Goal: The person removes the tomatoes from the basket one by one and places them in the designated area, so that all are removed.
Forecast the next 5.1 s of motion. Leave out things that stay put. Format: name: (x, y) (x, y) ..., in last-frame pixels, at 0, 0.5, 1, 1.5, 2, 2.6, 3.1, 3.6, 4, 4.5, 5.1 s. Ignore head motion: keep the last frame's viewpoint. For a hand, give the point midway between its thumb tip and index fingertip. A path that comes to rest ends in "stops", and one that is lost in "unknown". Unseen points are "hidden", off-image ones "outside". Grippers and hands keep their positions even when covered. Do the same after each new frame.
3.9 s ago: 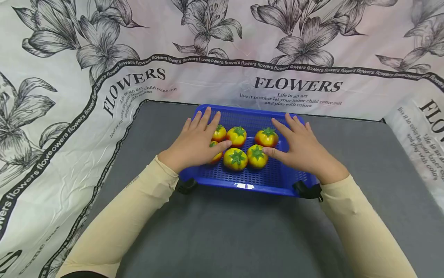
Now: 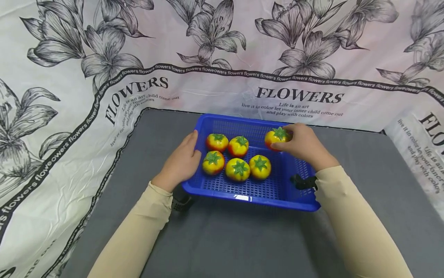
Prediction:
yellow-red tomato with green top: (277, 139) (294, 132) (313, 130) (328, 138) (325, 154) (324, 161) stops
right hand: (279, 137) (296, 131) (314, 128) (329, 137) (326, 152) (325, 158) (325, 154) (329, 152) (332, 141) (328, 130) (307, 120)

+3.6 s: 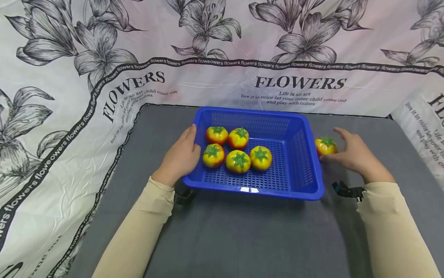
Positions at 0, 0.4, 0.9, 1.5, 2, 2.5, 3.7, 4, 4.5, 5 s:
right hand: (331, 141) (334, 130) (329, 118) (307, 109) (288, 113) (273, 119) (257, 144) (257, 150) stops

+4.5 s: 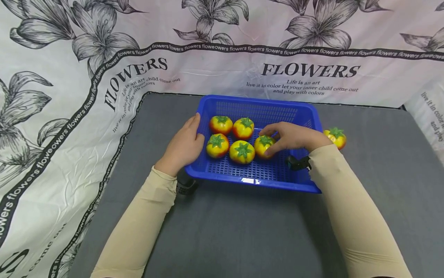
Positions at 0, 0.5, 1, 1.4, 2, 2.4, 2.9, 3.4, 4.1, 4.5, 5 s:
yellow-red tomato with green top: (265, 148) (266, 147) (267, 144) (269, 139) (270, 132) (274, 132) (284, 129) (299, 125) (323, 124) (335, 129) (342, 137)
right hand: (264, 145) (264, 144) (267, 141) (268, 136) (269, 130) (273, 128) (283, 127) (299, 123) (322, 121) (335, 125) (343, 132)

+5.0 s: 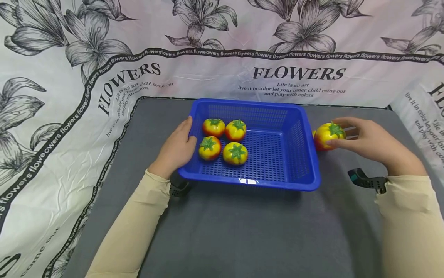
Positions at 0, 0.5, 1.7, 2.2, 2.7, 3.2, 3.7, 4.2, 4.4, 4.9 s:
yellow-red tomato with green top: (330, 137) (330, 148) (330, 160) stops
right hand: (330, 132) (330, 145) (330, 157) (331, 158) (331, 157) (335, 155) (336, 146) (328, 134) (323, 130) (303, 121)

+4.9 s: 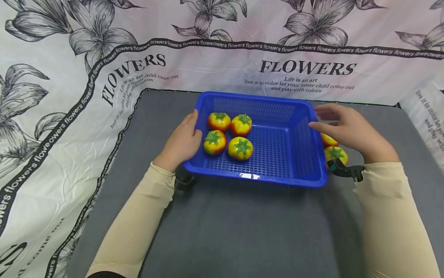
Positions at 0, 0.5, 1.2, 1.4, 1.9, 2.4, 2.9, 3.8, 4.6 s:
right hand: (312, 118) (291, 113) (268, 114) (261, 115) (249, 121) (243, 137) (243, 141) (241, 148) (245, 146)

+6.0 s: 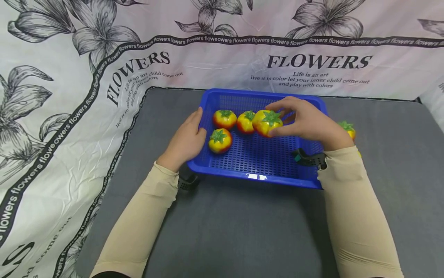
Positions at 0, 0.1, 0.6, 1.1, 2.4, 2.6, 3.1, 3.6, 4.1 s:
yellow-red tomato with green top: (267, 124) (269, 122) (281, 117) (302, 118) (355, 141) (360, 147) (363, 162) (357, 178) (355, 182)
right hand: (270, 122) (271, 121) (285, 116) (304, 117) (359, 138) (363, 144) (367, 160) (356, 177) (357, 181)

